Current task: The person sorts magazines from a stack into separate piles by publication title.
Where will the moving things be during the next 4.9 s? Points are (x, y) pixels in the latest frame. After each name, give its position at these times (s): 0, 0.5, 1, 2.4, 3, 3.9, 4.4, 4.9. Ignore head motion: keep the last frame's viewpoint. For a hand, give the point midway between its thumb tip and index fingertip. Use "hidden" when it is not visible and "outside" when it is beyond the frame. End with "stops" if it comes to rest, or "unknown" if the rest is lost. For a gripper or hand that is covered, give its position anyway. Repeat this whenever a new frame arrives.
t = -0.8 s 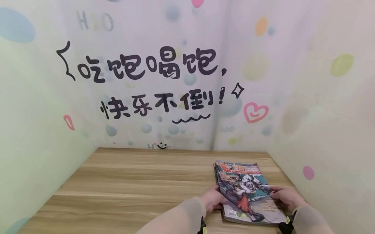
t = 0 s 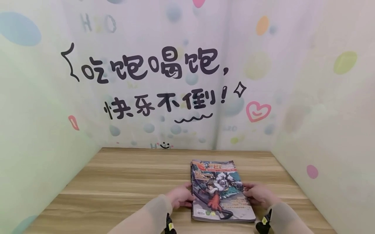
comic magazine with orange title: (219, 189) (202, 189) (192, 190) (188, 190) (188, 191) (189, 190) stops
left hand: (193, 191) (175, 192) (165, 193) (163, 195) stops
right hand: (241, 189) (224, 189) (215, 189) (209, 192) (209, 193) (212, 192) stops

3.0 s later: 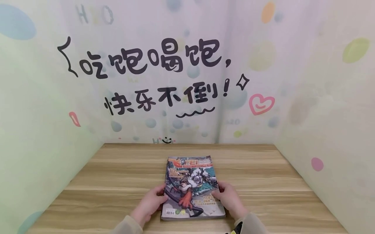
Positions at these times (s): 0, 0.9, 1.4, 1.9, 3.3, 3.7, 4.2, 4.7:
comic magazine with orange title: (192, 186) (192, 185) (193, 184) (192, 183) (192, 182) (192, 184) (192, 184) (199, 182)
left hand: (166, 190) (168, 192) (169, 192) (167, 192) (166, 190) (167, 189) (167, 191) (174, 188)
right hand: (212, 188) (215, 187) (216, 186) (217, 185) (217, 185) (217, 187) (217, 188) (222, 186)

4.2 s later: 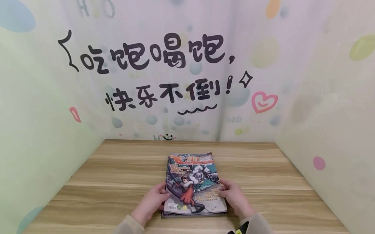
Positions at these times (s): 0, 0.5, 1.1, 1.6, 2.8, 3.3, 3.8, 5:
comic magazine with orange title: (193, 182) (200, 180) (226, 175) (241, 172) (249, 172) stops
left hand: (168, 189) (175, 185) (202, 177) (219, 174) unknown
right hand: (218, 186) (224, 184) (249, 179) (264, 176) (272, 177) (274, 179) (278, 179) (243, 169)

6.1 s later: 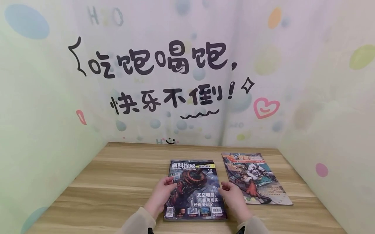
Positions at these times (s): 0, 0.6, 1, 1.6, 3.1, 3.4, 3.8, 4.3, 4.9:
dark blue science magazine: (194, 188) (194, 188) (194, 187) (196, 188) (195, 187) (194, 187) (194, 187) (191, 186) (181, 181)
left hand: (174, 180) (171, 187) (170, 189) (172, 189) (171, 188) (171, 187) (170, 187) (168, 186) (157, 184)
right hand: (219, 186) (217, 190) (217, 190) (217, 190) (217, 188) (216, 189) (217, 191) (214, 189) (203, 183)

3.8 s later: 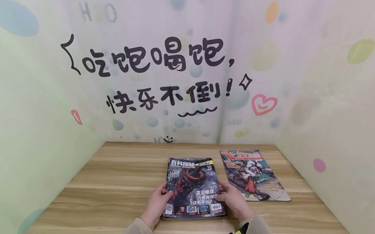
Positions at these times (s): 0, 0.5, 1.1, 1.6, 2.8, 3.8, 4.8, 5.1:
dark blue science magazine: (192, 186) (190, 185) (179, 180) (161, 175) (137, 176) (134, 172) stops
left hand: (169, 186) (166, 185) (155, 183) (137, 178) (115, 178) (107, 173) (156, 175) (166, 178)
right hand: (215, 189) (213, 187) (202, 182) (183, 175) (158, 175) (150, 175) (180, 178) (191, 177)

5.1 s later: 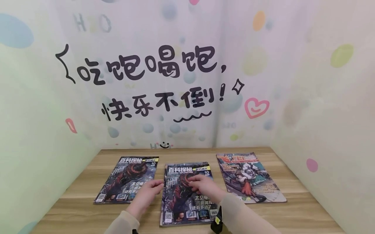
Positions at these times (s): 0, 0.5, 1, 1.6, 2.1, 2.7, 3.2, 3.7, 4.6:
left hand: (162, 183) (169, 189) (169, 195) (168, 197) (167, 197) (167, 196) stops
right hand: (188, 181) (201, 184) (210, 190) (212, 193) (211, 194) (210, 195) (212, 194) stops

